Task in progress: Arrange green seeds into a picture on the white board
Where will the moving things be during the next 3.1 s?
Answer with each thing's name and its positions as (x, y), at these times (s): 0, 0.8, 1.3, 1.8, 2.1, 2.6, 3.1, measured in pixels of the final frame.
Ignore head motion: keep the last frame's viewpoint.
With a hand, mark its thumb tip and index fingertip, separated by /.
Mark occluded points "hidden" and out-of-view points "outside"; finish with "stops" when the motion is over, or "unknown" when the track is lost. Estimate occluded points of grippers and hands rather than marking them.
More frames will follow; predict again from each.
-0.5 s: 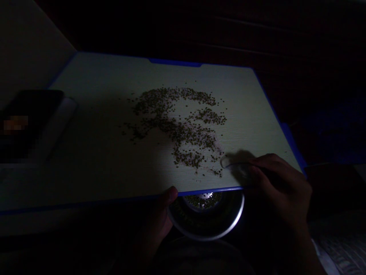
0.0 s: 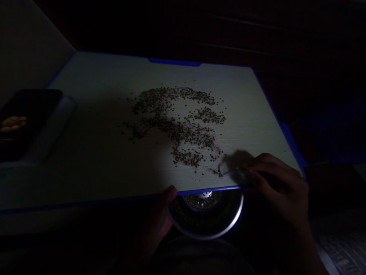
small metal spoon: (238, 169) (238, 172) (237, 172) (240, 174) (240, 179) (237, 169) (237, 169)

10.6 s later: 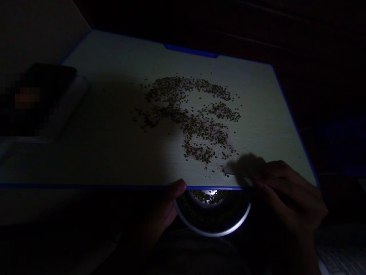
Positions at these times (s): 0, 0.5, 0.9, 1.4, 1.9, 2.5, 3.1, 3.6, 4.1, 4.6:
small metal spoon: (244, 173) (243, 183) (241, 177) (244, 162) (238, 164) (243, 171) (242, 172) (240, 173) (241, 170) (240, 160)
right hand: (257, 184)/(255, 182) (257, 191)/(256, 188) (254, 187)/(254, 184) (255, 175)/(253, 173) (251, 173)/(245, 172) (257, 176)/(255, 174) (255, 178)/(251, 175) (254, 180)/(250, 175) (254, 179)/(251, 174) (254, 171)/(251, 170)

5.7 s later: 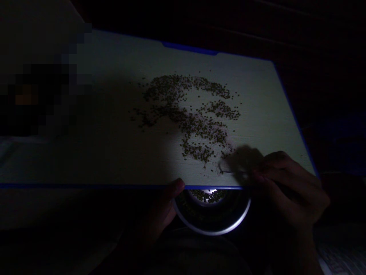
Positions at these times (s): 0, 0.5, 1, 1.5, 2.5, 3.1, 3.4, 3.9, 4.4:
small metal spoon: (240, 171) (240, 167) (242, 158) (236, 163) (239, 174) (237, 184) (237, 183) (234, 164) (229, 172)
right hand: (256, 177)/(253, 174) (253, 176)/(250, 174) (256, 168)/(252, 165) (250, 176)/(245, 170) (255, 182)/(250, 177) (253, 187)/(247, 186) (255, 187)/(250, 185) (244, 177)/(242, 173) (244, 181)/(237, 181)

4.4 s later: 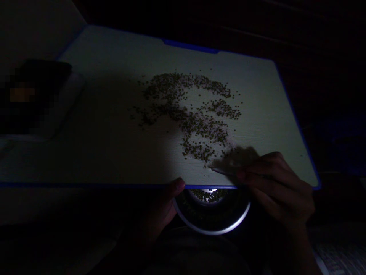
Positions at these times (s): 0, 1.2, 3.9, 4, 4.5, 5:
small metal spoon: (230, 172) (231, 184) (243, 153) (242, 155) (241, 161) (239, 168)
right hand: (245, 180)/(238, 181) (248, 192)/(240, 190) (256, 165)/(252, 159) (257, 165)/(254, 162) (255, 167)/(252, 167) (255, 174)/(250, 175)

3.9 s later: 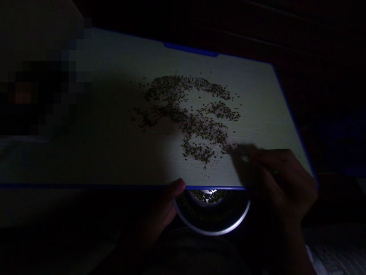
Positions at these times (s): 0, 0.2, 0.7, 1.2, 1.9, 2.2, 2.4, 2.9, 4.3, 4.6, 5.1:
small metal spoon: (242, 154) (241, 156) (240, 162) (239, 169) (236, 183) (237, 186) (236, 178) (243, 152) (235, 140) (236, 145) (241, 155)
left hand: (178, 180)/(185, 162) (177, 180)/(177, 163) (178, 180)/(181, 164) (176, 180)/(179, 164) (174, 181)/(180, 166) (177, 181)/(182, 165) (176, 182)/(182, 166) (176, 182)/(183, 167) (181, 179)/(178, 160) (178, 180)/(178, 164) (179, 179)/(178, 164)
right hand: (255, 165)/(251, 159) (256, 165)/(253, 162) (254, 168)/(251, 167) (254, 175)/(249, 175) (249, 185)/(245, 186) (253, 188)/(246, 190) (251, 183)/(249, 184) (255, 164)/(253, 160) (242, 145)/(237, 141) (247, 151)/(242, 148) (253, 160)/(248, 157)

